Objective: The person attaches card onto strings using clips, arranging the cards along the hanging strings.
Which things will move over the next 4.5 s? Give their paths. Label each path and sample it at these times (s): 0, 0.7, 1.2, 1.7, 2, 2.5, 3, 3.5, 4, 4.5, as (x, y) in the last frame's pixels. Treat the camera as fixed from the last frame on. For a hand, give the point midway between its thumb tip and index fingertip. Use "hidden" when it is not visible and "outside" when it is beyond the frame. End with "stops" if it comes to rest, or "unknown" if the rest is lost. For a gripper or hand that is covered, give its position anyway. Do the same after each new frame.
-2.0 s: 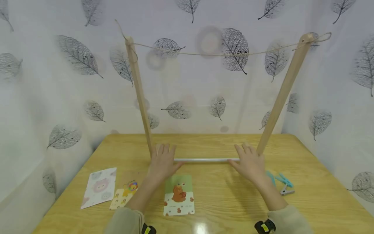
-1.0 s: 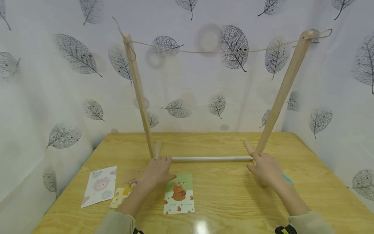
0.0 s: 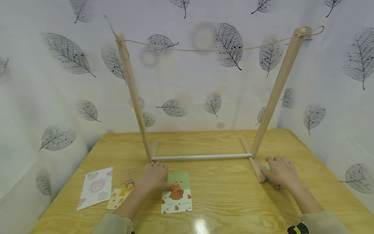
right hand: (264, 166) (264, 170) (265, 172) (265, 173) (265, 173) (265, 174) (266, 174) (267, 174) (266, 172) (261, 165)

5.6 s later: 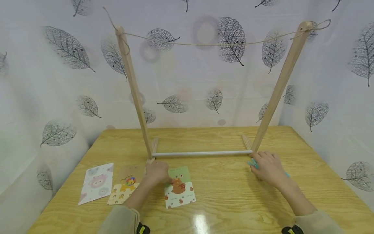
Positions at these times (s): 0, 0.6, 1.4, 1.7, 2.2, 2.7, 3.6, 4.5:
green bear card: (179, 187) (180, 187) (181, 187) (181, 186) (178, 183) (178, 176) (175, 158) (171, 146)
light blue clothespin: (254, 164) (253, 164) (252, 164) (252, 164) (253, 164) (254, 163) (250, 157) (238, 141)
left hand: (169, 180) (170, 180) (169, 181) (169, 180) (170, 171) (169, 166) (163, 146) (159, 134)
right hand: (251, 162) (250, 162) (249, 162) (250, 163) (250, 163) (251, 162) (248, 156) (236, 141)

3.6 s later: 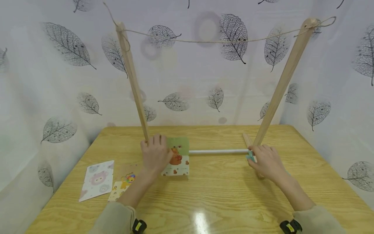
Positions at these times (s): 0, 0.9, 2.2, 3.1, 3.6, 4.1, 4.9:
green bear card: (175, 157) (172, 144) (170, 121) (170, 106) (167, 97) (166, 93) (166, 86)
light blue clothespin: (251, 156) (239, 140) (232, 111) (219, 93) (207, 83) (197, 73) (181, 58)
left hand: (164, 144) (159, 132) (158, 109) (156, 90) (151, 81) (150, 77) (151, 69)
right hand: (249, 155) (237, 140) (232, 110) (220, 91) (208, 81) (198, 71) (183, 52)

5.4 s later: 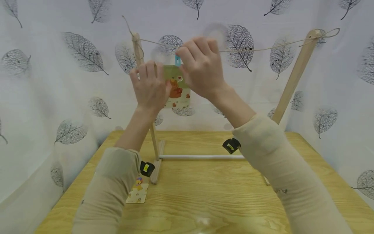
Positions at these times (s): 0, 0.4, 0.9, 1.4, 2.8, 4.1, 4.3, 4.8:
green bear card: (176, 87) (178, 85) (177, 84) (175, 84) (173, 76) stops
light blue clothespin: (178, 60) (176, 54) (175, 52) (174, 50) (173, 54) (173, 53) (173, 51) (172, 49)
left hand: (162, 70) (164, 69) (164, 68) (162, 68) (157, 57) stops
right hand: (181, 55) (180, 50) (178, 49) (177, 46) (175, 50) (173, 49) stops

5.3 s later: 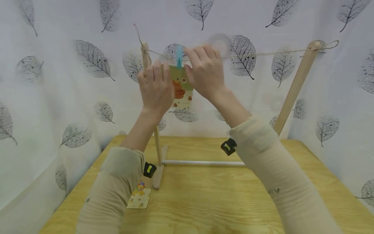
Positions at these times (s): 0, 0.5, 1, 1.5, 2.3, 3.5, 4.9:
left hand: (165, 69) (168, 78) (164, 96) (151, 114) (137, 135) (138, 159) (138, 178)
right hand: (186, 56) (194, 72) (206, 89) (214, 109) (240, 137) (281, 160) (279, 176)

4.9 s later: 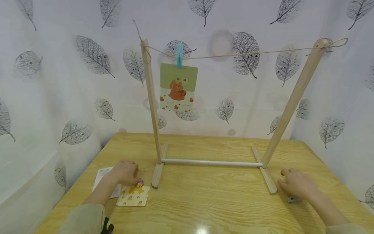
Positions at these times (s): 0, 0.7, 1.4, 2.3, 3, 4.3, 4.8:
brown and yellow lion card: (135, 188) (136, 186) (134, 173) (138, 170) (139, 167) (159, 162) (169, 160)
left hand: (138, 177) (136, 177) (129, 161) (129, 159) (132, 154) (152, 146) (162, 143)
right hand: (281, 178) (281, 180) (286, 182) (290, 182) (294, 176) (283, 166) (280, 164)

